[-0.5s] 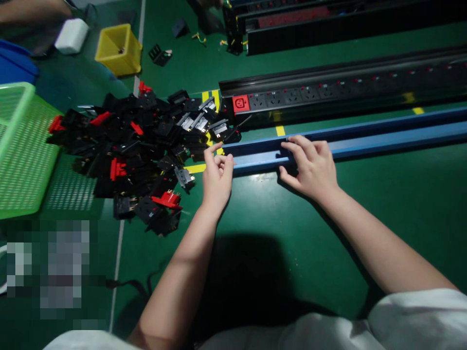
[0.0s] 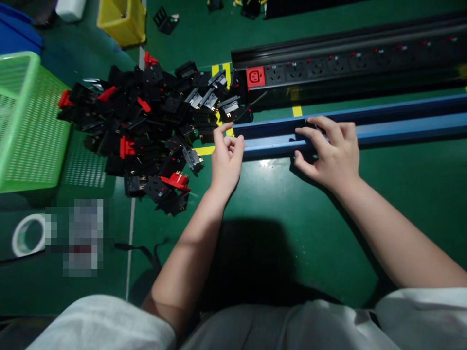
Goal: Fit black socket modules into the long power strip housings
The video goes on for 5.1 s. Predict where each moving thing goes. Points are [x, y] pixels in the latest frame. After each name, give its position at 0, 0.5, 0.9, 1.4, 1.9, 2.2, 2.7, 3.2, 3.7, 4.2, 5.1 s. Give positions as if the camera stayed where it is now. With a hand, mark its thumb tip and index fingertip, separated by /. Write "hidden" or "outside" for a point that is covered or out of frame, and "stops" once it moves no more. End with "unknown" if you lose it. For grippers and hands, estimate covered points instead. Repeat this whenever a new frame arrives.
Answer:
black socket module: hidden hidden hidden hidden hidden hidden [208, 126] [208, 126] [216, 129] [219, 133] [223, 133]
left hand: [244, 136]/[234, 125] [223, 128]/[205, 113] [202, 122]/[179, 120] [201, 120]/[200, 116] [206, 126]/[210, 119] [213, 129]/[215, 123] [223, 137]/[207, 114] [223, 138]/[213, 120] [225, 132]/[224, 122] [231, 133]/[225, 127] [217, 128]/[207, 114]

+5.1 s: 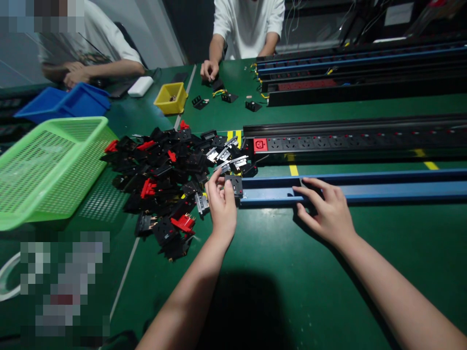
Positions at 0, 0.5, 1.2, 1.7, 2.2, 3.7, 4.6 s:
left hand: [229, 182]/[222, 170] [235, 185]/[221, 180] [233, 183]/[219, 181] [235, 185]/[218, 184] [234, 184]/[223, 176] [230, 180]/[232, 177] [235, 183]/[229, 171]

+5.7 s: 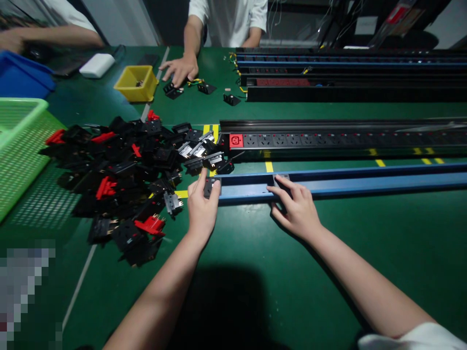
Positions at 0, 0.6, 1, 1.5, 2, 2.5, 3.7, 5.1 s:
black socket module: [212, 187] [221, 186] [237, 184] [264, 183] stops
left hand: [218, 183]/[206, 170] [227, 185]/[217, 170] [229, 187]/[221, 176] [246, 205]/[255, 191] [243, 204]/[252, 193] [228, 193]/[234, 188] [220, 186]/[223, 180] [223, 182]/[223, 170]
right hand: [276, 205]/[269, 189] [275, 204]/[269, 189] [275, 205]/[272, 184] [275, 206]/[272, 183] [267, 208]/[263, 183] [261, 207]/[259, 180] [260, 209]/[256, 183] [264, 207]/[256, 184]

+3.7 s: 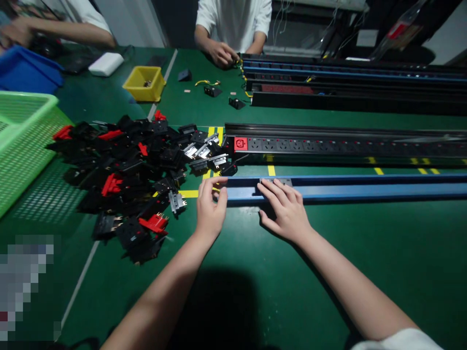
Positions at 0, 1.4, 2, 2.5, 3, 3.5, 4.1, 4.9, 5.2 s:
black socket module: [229, 168] [229, 168] [222, 171] [211, 179] [214, 178] [210, 180] [210, 182] [209, 188] [211, 188]
left hand: [224, 188]/[227, 181] [227, 184]/[227, 172] [218, 183]/[220, 175] [215, 186]/[210, 182] [217, 186]/[217, 170] [211, 183]/[209, 170] [202, 180]/[203, 168] [201, 181]/[208, 178] [203, 181]/[208, 178]

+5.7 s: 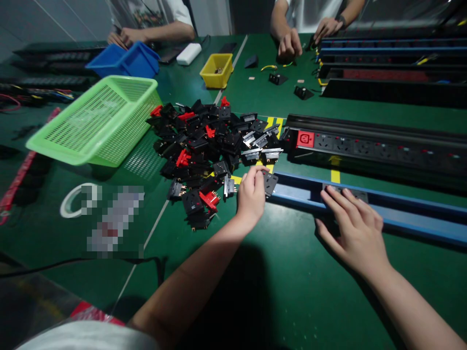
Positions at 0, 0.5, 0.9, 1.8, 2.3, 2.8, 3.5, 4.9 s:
black socket module: [269, 183] [270, 180] [269, 180] [267, 180] [267, 180] [273, 180] [285, 184] [313, 192]
left hand: [259, 172]/[269, 172] [261, 172]/[267, 171] [258, 168]/[268, 169] [261, 170]/[266, 163] [261, 172]/[263, 168] [267, 174]/[270, 168] [292, 186]/[278, 166] [305, 209]/[307, 182]

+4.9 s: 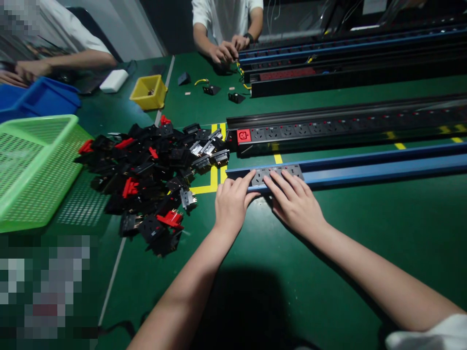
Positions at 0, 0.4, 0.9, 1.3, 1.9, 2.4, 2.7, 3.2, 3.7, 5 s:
black socket module: [294, 172] [294, 173] [315, 170] [331, 169] stops
black socket module: [277, 175] [277, 175] [297, 173] [313, 170] stops
black socket module: [258, 178] [259, 177] [279, 174] [294, 172] [294, 172] [298, 172] stops
black socket module: [221, 157] [221, 157] [221, 157] [221, 157] [221, 157] [221, 157] [223, 159] [222, 160] [223, 164] [215, 174]
left hand: [259, 194]/[253, 171] [258, 194]/[253, 170] [242, 179]/[244, 173] [218, 171]/[220, 165] [224, 170]/[220, 153] [223, 171]/[222, 159] [223, 173]/[224, 157] [223, 171]/[223, 155] [213, 172]/[223, 166] [221, 174]/[215, 168]
right hand: [275, 200]/[265, 178] [274, 201]/[266, 180] [287, 197]/[288, 170] [283, 191]/[306, 172] [297, 186]/[303, 172] [280, 200]/[275, 179] [282, 199]/[276, 181] stops

